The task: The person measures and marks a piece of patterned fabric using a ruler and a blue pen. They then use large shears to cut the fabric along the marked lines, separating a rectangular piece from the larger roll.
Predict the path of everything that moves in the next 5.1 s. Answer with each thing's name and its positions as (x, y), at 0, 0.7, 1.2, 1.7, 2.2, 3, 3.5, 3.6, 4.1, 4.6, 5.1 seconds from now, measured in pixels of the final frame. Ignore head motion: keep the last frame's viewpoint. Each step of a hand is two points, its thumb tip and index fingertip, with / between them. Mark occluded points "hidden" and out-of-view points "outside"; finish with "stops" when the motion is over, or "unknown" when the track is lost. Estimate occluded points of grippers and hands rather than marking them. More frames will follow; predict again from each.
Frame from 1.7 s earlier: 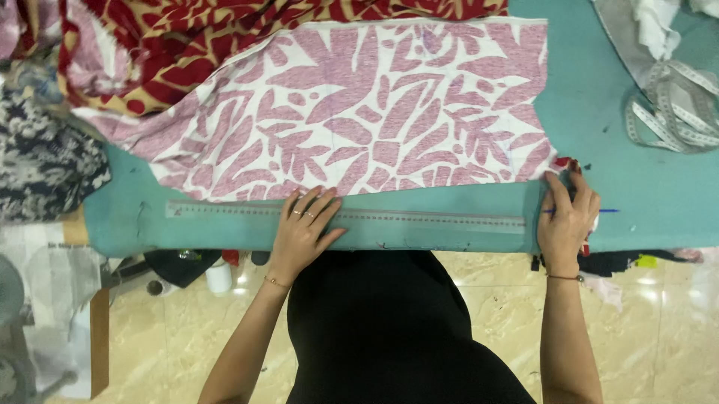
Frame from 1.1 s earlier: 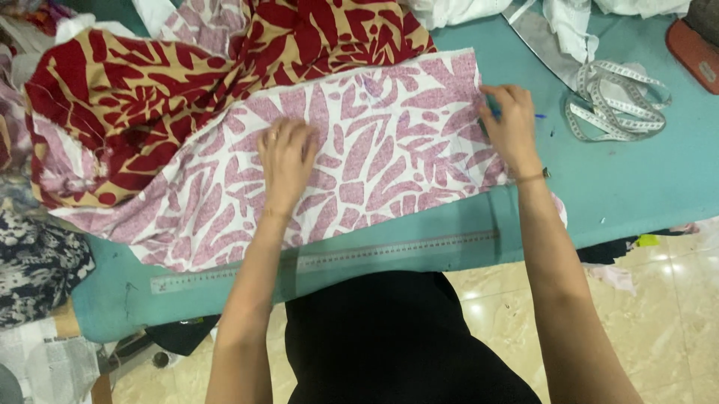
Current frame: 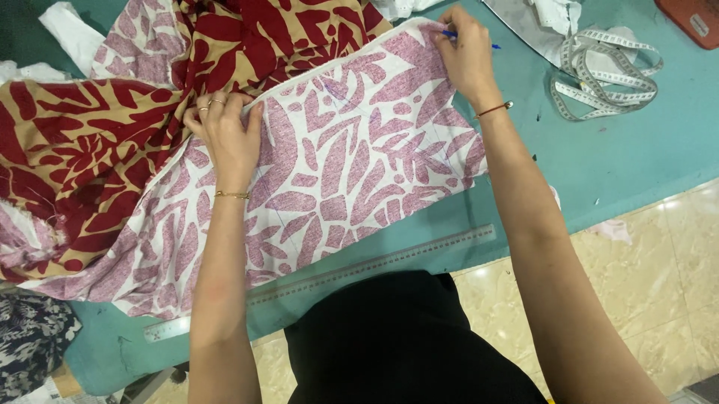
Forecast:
leaf-patterned fabric, red and tan with pink reverse: (281, 140) (268, 152) (268, 156) (266, 152) (265, 148) (269, 155) (273, 160) (274, 156) (257, 156) stops
blue pen: (470, 39) (474, 173) (500, 155) (506, 179) (513, 186) (513, 192) (504, 191) (481, 179) (468, 149) (442, 172) (437, 199)
left hand: (261, 106)/(251, 105) (383, 213)/(376, 178) (385, 210)/(376, 178) (384, 209)/(376, 178) (391, 209)/(392, 180) (422, 226)/(423, 190) (424, 232)/(427, 196) (425, 232)/(427, 193) (247, 254)/(219, 225) (272, 242)/(241, 217) (305, 234)/(282, 205)
right hand: (434, 34)/(444, 24) (446, 159)/(447, 134) (477, 151)/(484, 121) (459, 158)/(472, 160) (477, 164)/(482, 165) (474, 175)/(482, 177) (470, 175)/(478, 159) (447, 167)/(450, 146) (439, 138)/(434, 120) (409, 175)/(396, 152) (419, 194)/(404, 167)

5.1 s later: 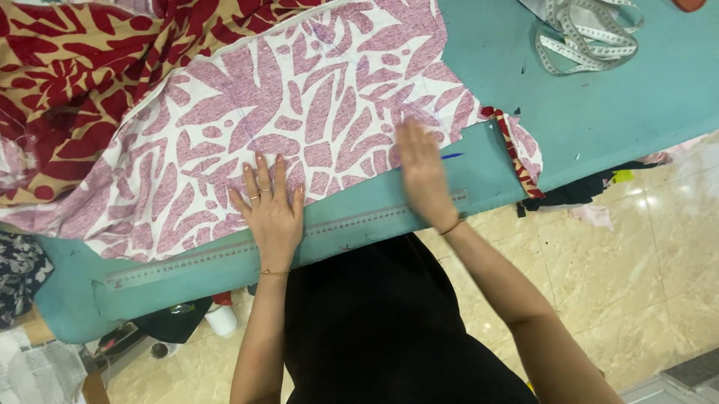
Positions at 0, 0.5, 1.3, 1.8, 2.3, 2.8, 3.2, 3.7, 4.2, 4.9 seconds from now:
leaf-patterned fabric, red and tan with pink reverse: (258, 107) (254, 108) (255, 108) (259, 105) (268, 113) (271, 102) (284, 122) (281, 127) stops
blue pen: (433, 160) (479, 143) (487, 147) (494, 148) (498, 154) (463, 31) outside (425, 2) (439, 50) (328, 92)
left hand: (301, 188)/(279, 157) (288, 201)/(263, 171) (243, 225)/(247, 206) (237, 225)/(245, 209) (251, 241)/(250, 219) (348, 134)/(328, 92) (390, 104)/(378, 63) (388, 101)/(377, 60) (388, 99)/(365, 53) (215, 72)/(194, 59)
right hand: (416, 157)/(401, 126) (465, 135)/(460, 105) (455, 143)/(440, 123) (461, 143)/(444, 132) (461, 154)/(449, 139) (420, 16)/outside outside outside (422, 25)/(400, 5) (312, 92)/(274, 87)

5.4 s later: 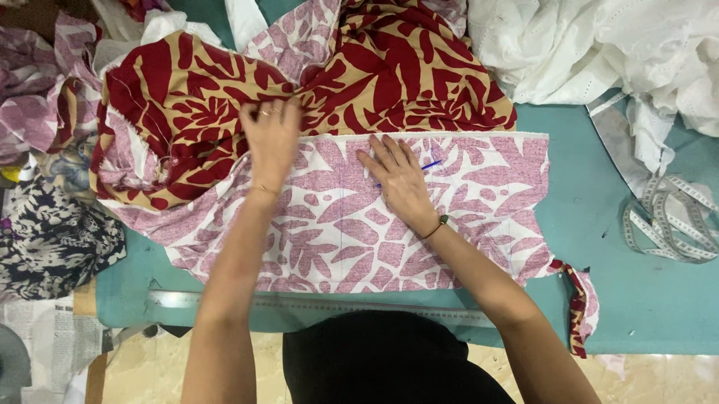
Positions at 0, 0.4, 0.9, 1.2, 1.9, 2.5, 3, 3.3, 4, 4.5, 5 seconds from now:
leaf-patterned fabric, red and tan with pink reverse: (351, 180) (352, 181) (351, 179) (361, 176) (359, 185) (365, 178) (362, 187) (362, 187) (352, 166) (349, 185) (351, 181)
clear plastic ruler: (331, 307) (331, 307) (331, 307) (331, 307) (331, 307) (331, 307) (336, 322) (353, 310) (368, 230) (380, 235) (380, 235)
blue pen: (410, 173) (411, 174) (413, 174) (542, 185) (534, 288) (500, 304) (491, 320) (523, 304) (454, 237) (426, 245) (426, 245)
left hand: (289, 116)/(295, 102) (357, 181)/(349, 146) (307, 176)/(301, 140) (310, 174)/(304, 139) (422, 280)/(433, 248) (411, 293)/(413, 272) (338, 316)/(312, 300) (313, 293)/(296, 280) (197, 260)/(207, 262) (203, 282)/(199, 288) (308, 261)/(293, 233)
right hand: (393, 167)/(362, 152) (395, 169)/(363, 150) (396, 167)/(364, 149) (498, 170)/(492, 144) (515, 262)/(512, 234) (489, 291)/(476, 268) (446, 318)/(458, 303) (471, 291)/(476, 286) (410, 224)/(407, 218) (383, 242)/(380, 230) (388, 240)/(384, 229)

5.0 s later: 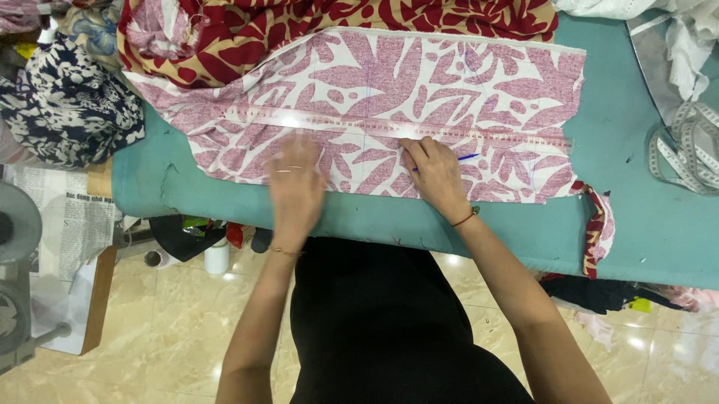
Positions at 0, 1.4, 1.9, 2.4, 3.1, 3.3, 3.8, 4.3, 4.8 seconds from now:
leaf-patterned fabric, red and tan with pink reverse: (376, 88) (366, 84) (381, 92) (378, 82) (370, 79) (377, 80) (397, 101) stops
blue pen: (445, 163) (447, 138) (364, 98) (365, 100) (390, 101) (428, 106) (535, 142) (515, 132) (599, 138)
left hand: (323, 170)/(311, 138) (250, 69)/(252, 66) (283, 21)/(278, 6) (259, 8)/outside (324, 107)/(313, 63) (325, 113)/(316, 63) (351, 123)/(342, 79) (422, 183)/(423, 140) (437, 196)/(441, 156)
right hand: (406, 156)/(404, 143) (414, 124)/(412, 106) (340, 92)/(321, 60) (348, 93)/(320, 60) (367, 102)/(347, 58) (414, 93)/(389, 54) (523, 122)/(524, 86) (482, 116)/(473, 97) (578, 115)/(580, 88)

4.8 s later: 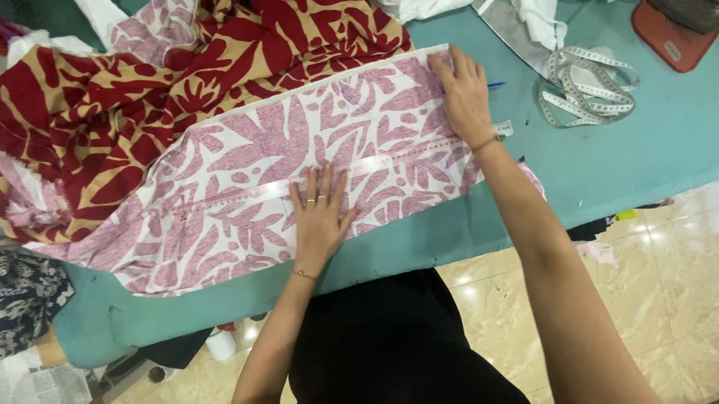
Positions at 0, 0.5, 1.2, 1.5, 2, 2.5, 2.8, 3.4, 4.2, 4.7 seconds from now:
clear plastic ruler: (337, 173) (334, 169) (338, 209) (338, 208) (328, 216) (323, 226) stops
blue pen: (475, 91) (471, 138) (447, 151) (449, 154) (486, 171) (532, 165) (515, 140) (485, 150) (476, 155) (476, 155)
small red and tan fabric scrap: (532, 182) (532, 182) (532, 182) (532, 182) (532, 182) (542, 171) (534, 170) stops
left hand: (358, 209)/(344, 172) (452, 238)/(454, 194) (464, 234)/(467, 192) (454, 255)/(461, 231) (318, 256)/(299, 226) (352, 245)/(329, 214) (371, 246)/(352, 211) (364, 253)/(357, 228) (347, 228)/(349, 219) (343, 212)/(346, 204)
right hand: (447, 77)/(435, 54) (431, 153)/(429, 128) (411, 174)/(419, 166) (411, 181)/(415, 168) (455, 179)/(455, 163) (520, 157)/(523, 131) (497, 127)/(489, 111) (453, 119)/(460, 95) (402, 62)/(402, 35) outside

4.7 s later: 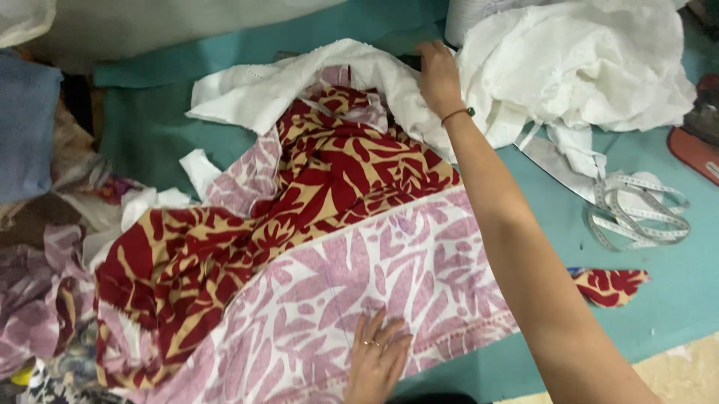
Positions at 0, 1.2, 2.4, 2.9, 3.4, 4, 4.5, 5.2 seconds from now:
clear plastic ruler: (388, 357) (388, 357) (359, 396) (358, 378) stops
blue pen: (556, 273) (556, 273) (556, 273) (556, 273) (556, 273) (556, 273) (556, 273) (532, 294)
large black shears: (413, 62) (434, 87) outside outside outside outside (594, 385) (598, 267)
small red and tan fabric scrap: (610, 286) (610, 286) (610, 286) (610, 286) (610, 286) (610, 286) (617, 325) (642, 283)
left hand: (405, 347)/(408, 338) (410, 343)/(413, 330) (439, 350)/(425, 341) (423, 329)/(421, 307) (501, 373)/(502, 332) (503, 374)/(504, 332) (503, 373)/(508, 336) (511, 383)/(507, 335)
right hand: (424, 59)/(418, 46) (434, 88)/(425, 78) outside outside outside outside/(536, 394) (580, 386)/(589, 355) (528, 292)/(516, 281)

